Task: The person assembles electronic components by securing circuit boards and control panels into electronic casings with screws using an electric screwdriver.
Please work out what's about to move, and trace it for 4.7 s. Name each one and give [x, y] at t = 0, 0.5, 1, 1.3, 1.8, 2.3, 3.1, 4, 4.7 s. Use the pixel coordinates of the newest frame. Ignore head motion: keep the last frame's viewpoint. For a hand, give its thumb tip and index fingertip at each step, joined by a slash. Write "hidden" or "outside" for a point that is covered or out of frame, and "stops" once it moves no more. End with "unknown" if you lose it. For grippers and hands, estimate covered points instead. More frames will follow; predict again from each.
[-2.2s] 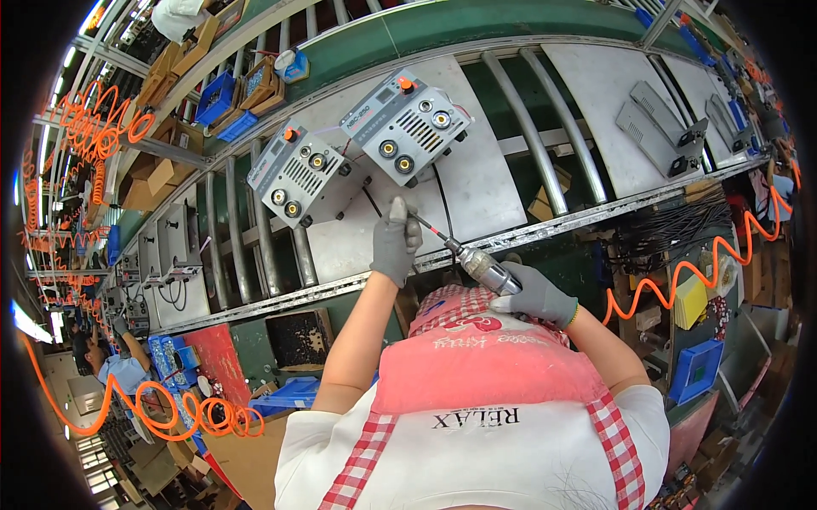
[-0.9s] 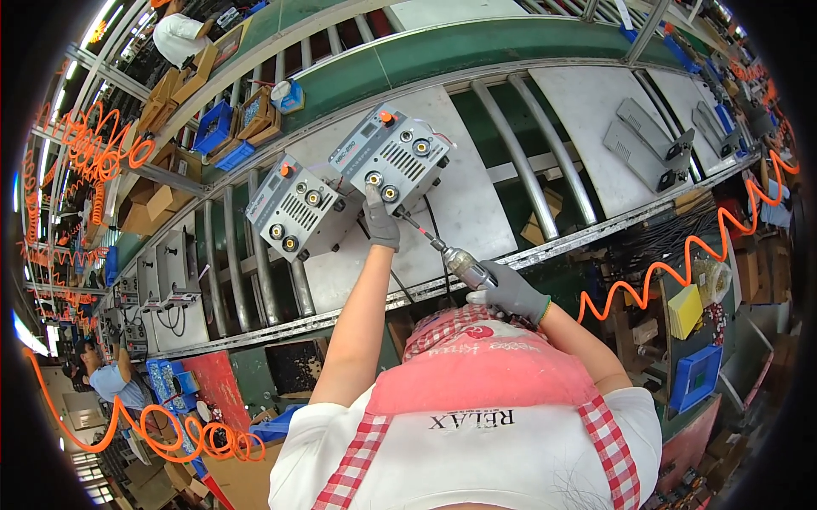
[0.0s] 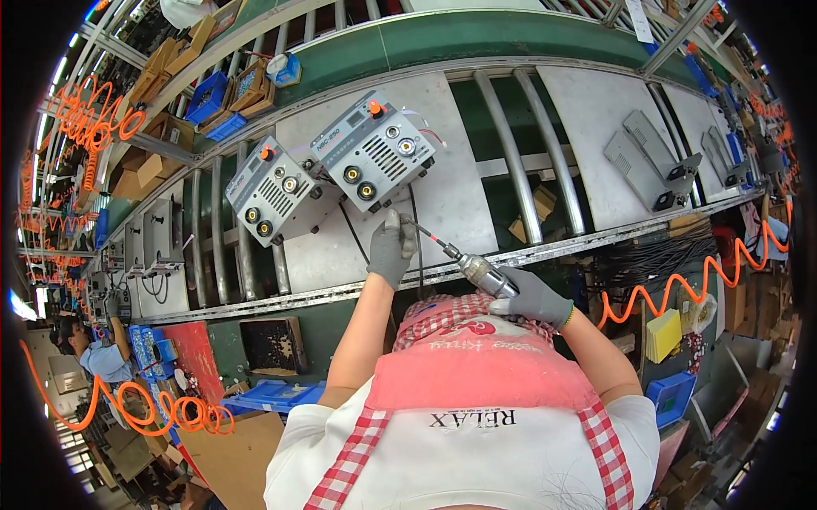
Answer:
pneumatic screwdriver: [483, 274] [496, 262] [498, 232] [493, 230] [487, 227] [479, 226] [592, 272] hidden hidden
grey welder casing with control panel: [377, 153] [377, 153] [374, 147] [370, 153] [364, 153] [357, 154] [367, 149] [367, 149] [382, 136]
left hand: [392, 210]/[406, 218] [408, 204]/[421, 212] [410, 136]/[420, 157] [426, 108]/[408, 117] [425, 112]/[408, 120] [420, 111]/[403, 120] [406, 289]/[408, 280] [260, 338]/[259, 336] [252, 195]/[258, 196]
right hand: [491, 310]/[490, 281] [507, 295]/[502, 272] [506, 264]/[506, 248] [502, 265]/[502, 249] [494, 261]/[493, 244] [483, 258]/[484, 246] [589, 263]/[595, 261] [585, 249]/[586, 246] [372, 188]/[371, 184]

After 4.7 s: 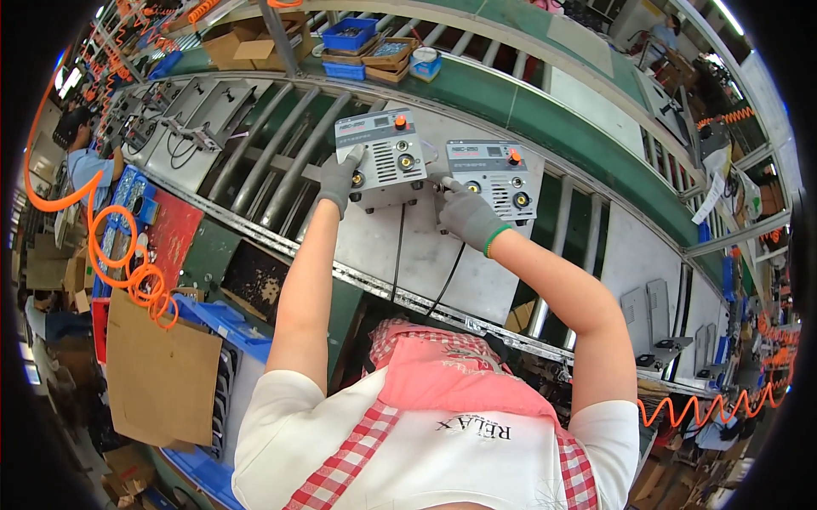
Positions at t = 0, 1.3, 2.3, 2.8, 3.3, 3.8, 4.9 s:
grey welder casing with control panel: [492, 182] [491, 191] [502, 196] [470, 201] [402, 189] [381, 174] hidden
grey welder casing with control panel: [380, 156] [403, 165] [406, 160] [397, 151] [380, 127] [386, 118] [386, 118]
grey vented rear panel: [661, 316] [661, 316] [661, 316] [661, 316] [661, 316] [661, 316] [604, 298]
white conveyor pallet: [428, 223] [428, 223] [428, 223] [428, 223] [390, 189] [375, 176] hidden
white conveyor pallet: [638, 287] [638, 287] [638, 287] [638, 287] [638, 287] [633, 299] [521, 239]
left hand: [357, 146]/[355, 150] [428, 305]/[422, 302] [411, 205]/[400, 213] [356, 182]/[355, 188] [318, 136]/[309, 122] [359, 218]/[349, 195] [584, 334]/[587, 319]
right hand: [460, 217]/[459, 213] [386, 300]/[394, 304] [519, 188]/[531, 177] [462, 237]/[462, 239] [444, 266]/[439, 261] [581, 339]/[592, 346] [597, 419]/[595, 424]

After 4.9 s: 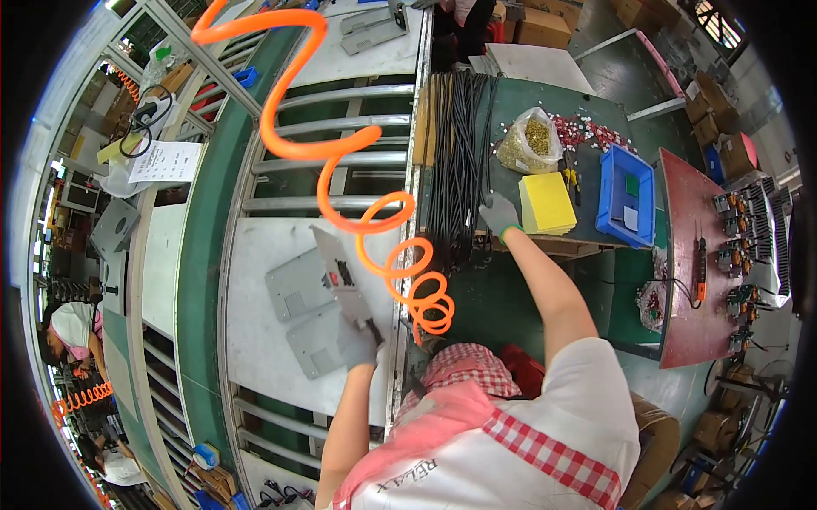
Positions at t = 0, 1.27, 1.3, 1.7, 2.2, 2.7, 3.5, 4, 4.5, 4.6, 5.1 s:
grey vented rear panel: [322, 344] [322, 344] [322, 344] [322, 344] [322, 344] [313, 388] [310, 389] [304, 393] [302, 425] stops
grey vented rear panel: [319, 280] [300, 331] stops
black power cables: [475, 204] [440, 322] [441, 321] [471, 283] [508, 190] [370, 377] [351, 377] [350, 367] [347, 368] [347, 365] [359, 343]
left hand: [361, 321]/[345, 315] [423, 321]/[443, 320] [424, 314]/[443, 315] [468, 354]/[468, 343] [419, 390]/[417, 381] [347, 428]/[325, 419] [344, 405]/[338, 402] [339, 397]/[330, 397] [341, 434]/[336, 430] [347, 455]/[346, 449] outside
right hand: [474, 212]/[482, 207] [459, 332]/[458, 328] [461, 339]/[458, 336] [455, 241]/[445, 237] [535, 131]/[510, 124] [354, 426]/[351, 420] [350, 409]/[356, 403] [349, 398]/[360, 394] [343, 407]/[352, 401] [343, 403]/[352, 398] [349, 387]/[354, 380]

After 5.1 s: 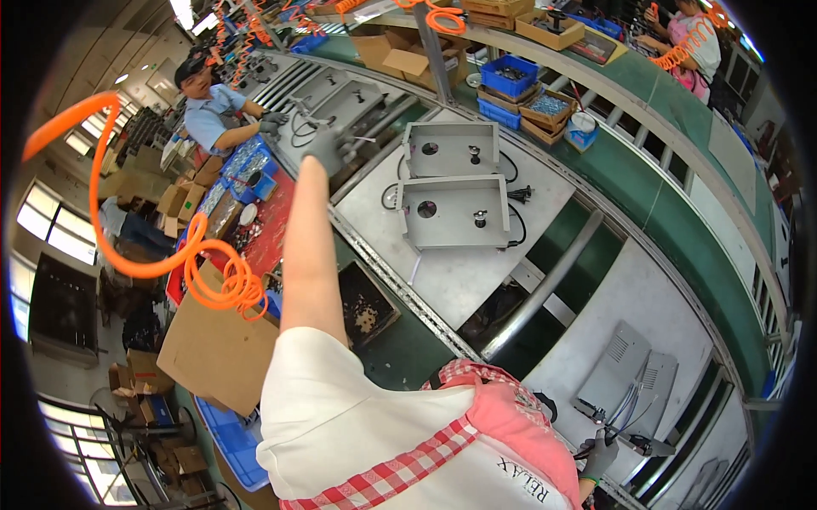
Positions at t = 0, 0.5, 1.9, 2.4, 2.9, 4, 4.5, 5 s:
left hand: [345, 129]/[346, 131] [360, 196]/[370, 200] [384, 226]/[393, 232] [375, 218]/[379, 220] [371, 158]/[368, 160] [607, 422]/[605, 404] [374, 170]/[356, 156] [452, 219]/[453, 193]

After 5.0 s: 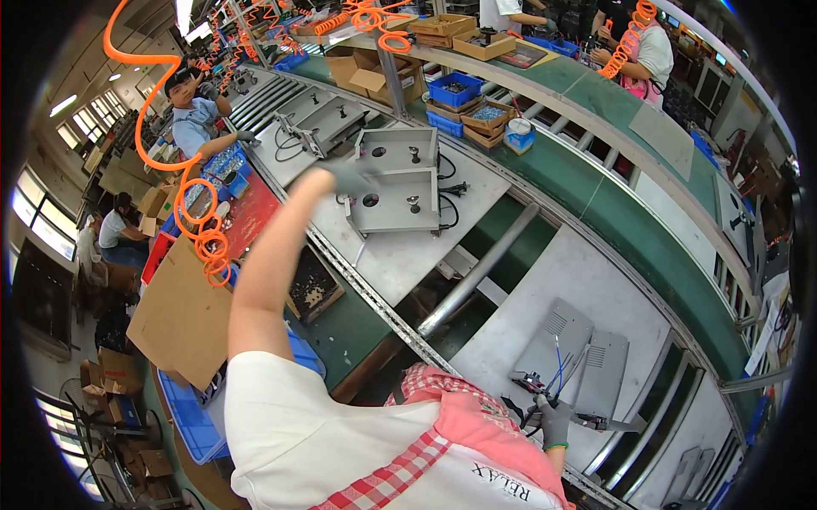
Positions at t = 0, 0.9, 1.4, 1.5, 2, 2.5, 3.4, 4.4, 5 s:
black power cables: [546, 403] [595, 421] [600, 433] [604, 436] [592, 437] [605, 427] [596, 420] [587, 426] [585, 435]
left hand: [373, 195]/[378, 177] [586, 424]/[604, 400] [337, 64]/[295, 45] [303, 59]/[263, 44] [574, 395]/[585, 379] [611, 426]/[605, 415] [604, 437]/[589, 428] [590, 430]/[582, 416] [587, 429]/[589, 405]
right hand: [540, 397]/[537, 402] [586, 432]/[579, 428] [610, 435]/[596, 435] [598, 460]/[597, 445] [597, 434]/[586, 436] [600, 435]/[595, 433] [584, 446]/[580, 449] [582, 434]/[579, 433] [577, 426]/[571, 426]

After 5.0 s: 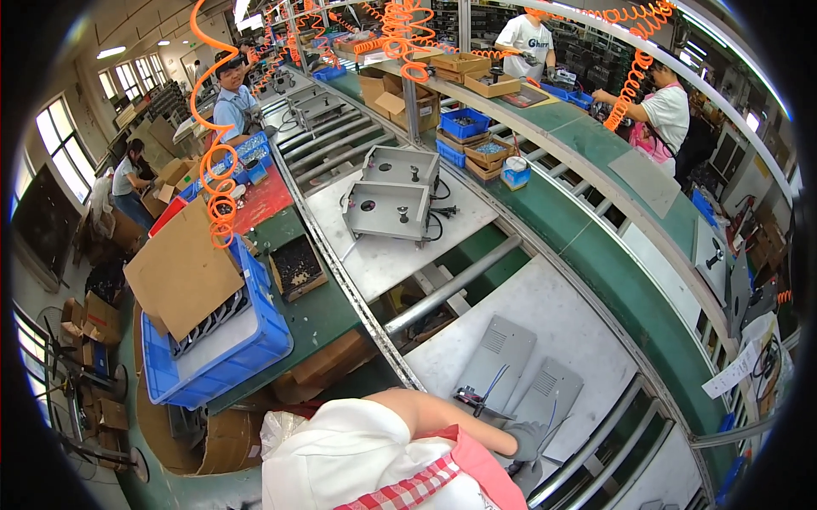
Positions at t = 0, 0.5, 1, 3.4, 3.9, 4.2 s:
grey vented rear panel: [494, 366] [477, 356] [482, 356] hidden hidden hidden
grey vented rear panel: [545, 403] [520, 399] [533, 407] hidden hidden hidden
black power cables: [530, 459] [504, 457] hidden hidden hidden hidden
left hand: [531, 451]/[536, 428] [465, 397]/[468, 392] [401, 364]/[401, 363] unknown

